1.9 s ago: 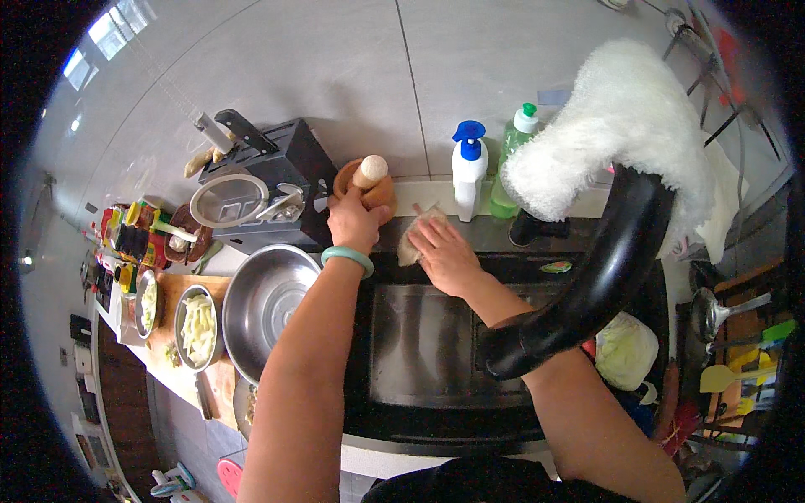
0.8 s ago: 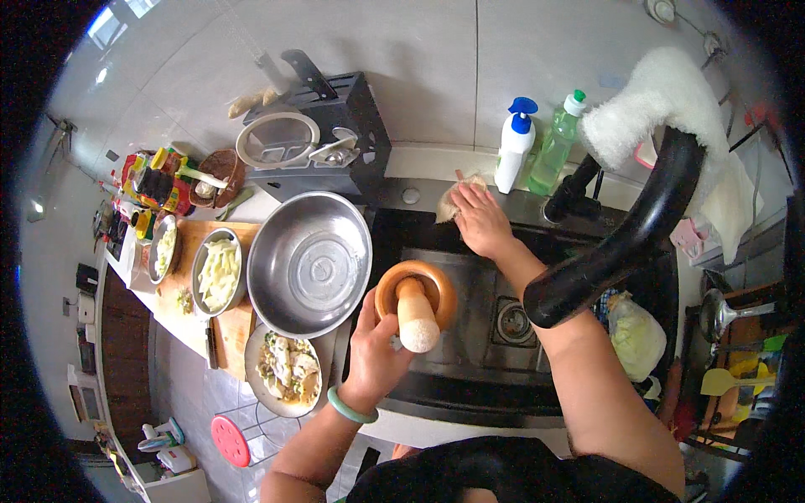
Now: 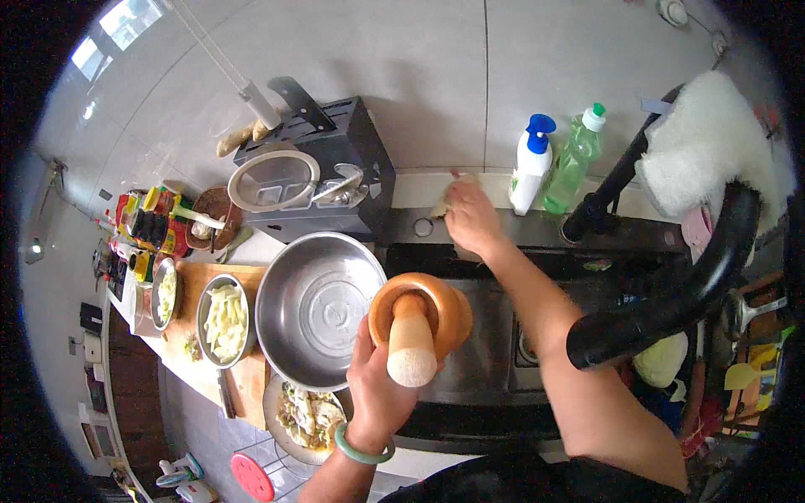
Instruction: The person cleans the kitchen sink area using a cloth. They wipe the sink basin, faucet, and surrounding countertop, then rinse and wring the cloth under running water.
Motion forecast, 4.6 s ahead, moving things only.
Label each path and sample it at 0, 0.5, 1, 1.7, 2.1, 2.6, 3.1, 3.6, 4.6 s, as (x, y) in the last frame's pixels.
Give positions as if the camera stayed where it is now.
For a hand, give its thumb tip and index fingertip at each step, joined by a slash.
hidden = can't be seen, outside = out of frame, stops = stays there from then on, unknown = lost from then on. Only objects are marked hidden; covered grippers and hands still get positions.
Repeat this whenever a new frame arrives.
beige dishcloth: (453, 201) (438, 211) (432, 208) (406, 232) (422, 209) (457, 218) (497, 221) (485, 231) (492, 229)
wooden mortar with pestle: (420, 317) (420, 316) (419, 322) (423, 329) (417, 331) (429, 332) (458, 249) (436, 184) (430, 177)
left hand: (438, 358)/(398, 311) (441, 361)/(409, 321) (438, 367)/(409, 326) (437, 370)/(416, 337) (432, 372)/(410, 337) (448, 377)/(415, 335) (470, 294)/(442, 261) (447, 203)/(424, 187) (455, 210)/(423, 187)
right hand: (452, 212)/(448, 192) (439, 201)/(441, 189) (427, 200)/(427, 183) (415, 238)/(404, 221) (423, 221)/(414, 197) (447, 245)/(455, 207) (499, 245)/(499, 216) stops

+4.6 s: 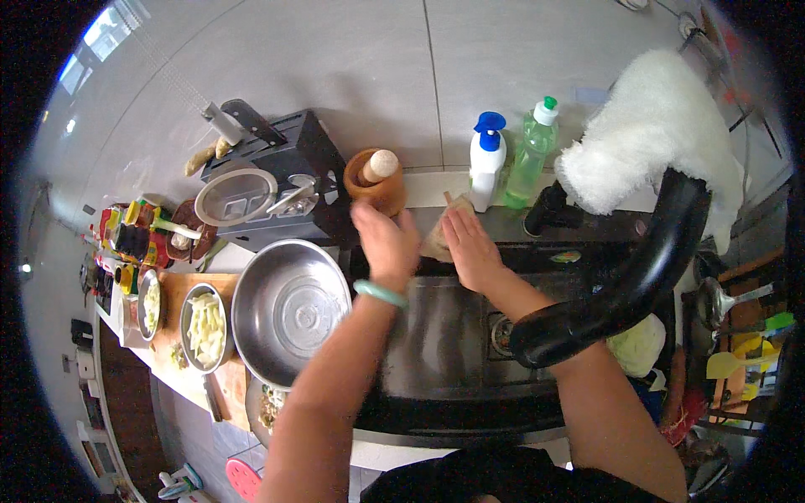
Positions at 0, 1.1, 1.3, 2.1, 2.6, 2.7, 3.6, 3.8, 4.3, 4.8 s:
beige dishcloth: (444, 229) (430, 206) (432, 205) (422, 210) (445, 212) (426, 207) (449, 201) (448, 210) (429, 203) (426, 208)
left hand: (402, 215)/(369, 196) (423, 258)/(410, 227) (420, 253)/(409, 225) (418, 259)/(409, 229) (437, 258)/(428, 232) (420, 251)/(410, 227) (436, 241)/(425, 222) (442, 256)/(430, 230) (414, 242)/(404, 224) (412, 250)/(401, 225)
right hand: (455, 247)/(447, 216) (429, 242)/(418, 213) (429, 244)/(418, 214) (423, 244)/(413, 221) (447, 248)/(432, 223) (425, 243)/(413, 219) (443, 238)/(431, 213) (446, 247)/(432, 223) (424, 244)/(411, 214) (421, 248)/(410, 220)

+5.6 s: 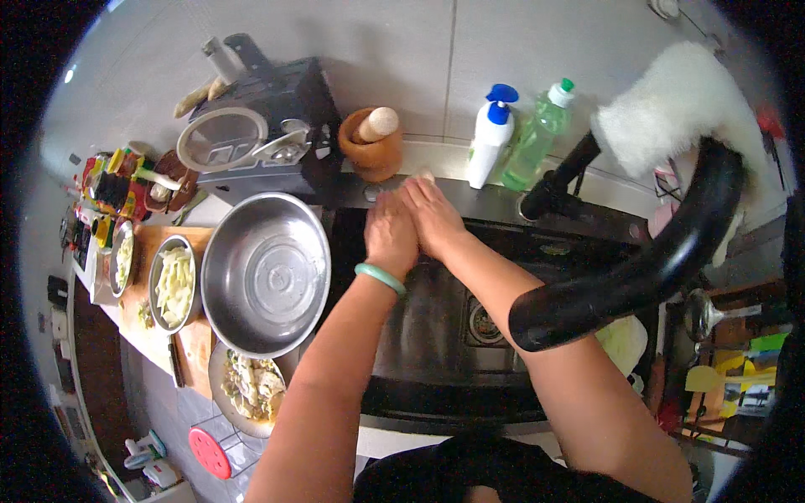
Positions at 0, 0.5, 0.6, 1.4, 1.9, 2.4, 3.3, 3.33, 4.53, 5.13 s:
beige dishcloth: (424, 179) (463, 194) (470, 205) (515, 289) (510, 261) (490, 233) (486, 233) (483, 233) (480, 218) (469, 190)
white bottle with blue pump: (491, 137) (491, 137) (489, 136) (478, 124) (427, 141) stops
green dish soap bottle: (537, 138) (537, 138) (537, 138) hidden hidden (529, 188) (421, 126) (419, 128) (462, 146) (462, 146)
left hand: (402, 218)/(396, 199) (435, 245)/(436, 208) (453, 247)/(459, 215) (477, 143)/(452, 126) (428, 153)/(382, 148) (515, 148)/(490, 131) (434, 151)/(418, 147) (432, 150)/(417, 147) (438, 199)/(419, 199) (423, 217)/(419, 208)
right hand: (414, 216)/(404, 189) (457, 229)/(451, 202) (483, 240)/(475, 215) (506, 253)/(501, 233) (499, 252)/(495, 226) (494, 244)/(497, 220) (493, 243)/(494, 216) (493, 243)/(493, 217) (474, 179)/(476, 158) (468, 182)/(470, 165)

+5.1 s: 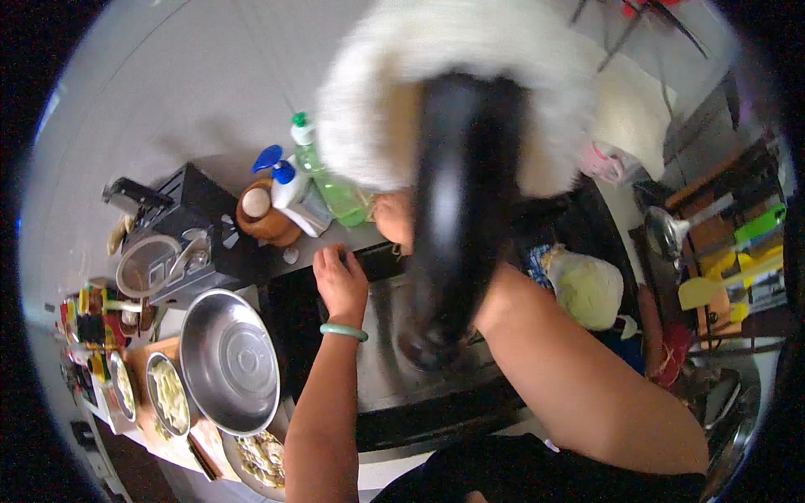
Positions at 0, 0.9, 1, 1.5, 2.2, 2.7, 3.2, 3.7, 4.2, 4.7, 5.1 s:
beige dishcloth: (380, 214) (492, 182) (490, 175) (511, 178) (509, 181) (498, 175) (518, 209) (521, 191) (535, 199) (531, 195) (523, 208)
left hand: (346, 257)/(339, 251) (422, 271)/(399, 211) (420, 273)/(398, 212) (418, 276)/(396, 213) (418, 275)/(398, 213) (468, 255)/(471, 226) (488, 246)/(487, 201) (488, 253)/(487, 202) stops
right hand: (375, 207)/(372, 190) (492, 199)/(499, 176) (493, 195)/(496, 175) (518, 183)/(521, 174) (527, 180)/(538, 160) (501, 181)/(507, 173) (525, 186)/(522, 189) (528, 164)/(523, 161) (540, 137)/(550, 125) (540, 131)/(548, 116) (514, 171)/(502, 156)

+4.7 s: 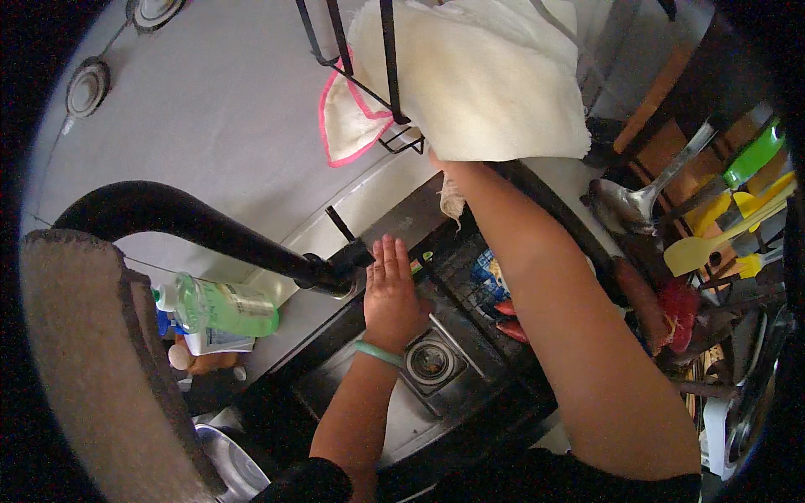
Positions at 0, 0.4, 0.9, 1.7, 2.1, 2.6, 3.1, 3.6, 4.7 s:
beige dishcloth: (452, 199) (448, 220) (446, 218) (436, 211) (421, 211) (347, 205) (374, 283) (364, 271) (378, 235)
left hand: (428, 294)/(397, 241) (427, 294)/(394, 241) (425, 294)/(396, 240) (427, 294)/(396, 243) (418, 299)/(393, 246) (424, 302)/(395, 250) (427, 354)/(410, 316) (425, 439)/(405, 410) (353, 341)/(298, 296)
right hand: (432, 120)/(435, 99) (419, 183)/(400, 172) (425, 160)/(419, 143) (420, 204)/(411, 189) (411, 172)/(422, 152) (367, 236)/(342, 212) (399, 277)/(377, 272) (373, 283)/(360, 273) (398, 266)/(383, 254)

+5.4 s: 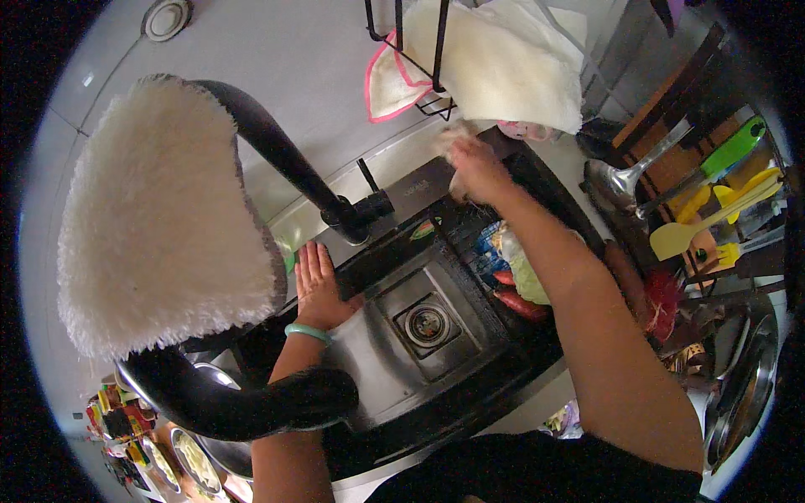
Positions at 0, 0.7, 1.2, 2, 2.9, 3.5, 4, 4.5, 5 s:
beige dishcloth: (455, 153) (467, 142) (488, 146) (435, 156) (449, 315) (325, 225) (357, 194) (387, 217) (381, 234)
left hand: (358, 299)/(317, 245) (367, 300)/(321, 250) (370, 304)/(325, 252) (362, 296)/(324, 240) (408, 316)/(387, 278) (345, 247)/(326, 223) (336, 223)/(330, 202) (332, 236)/(331, 230) (342, 239)/(339, 237)
right hand: (450, 169)/(445, 153) (465, 169)/(472, 150) (479, 165)/(487, 151) (439, 178)/(427, 167) (440, 304)/(436, 293) (411, 327)/(409, 310) (424, 222)/(417, 202) (395, 210)/(385, 201) (385, 256)/(382, 251)

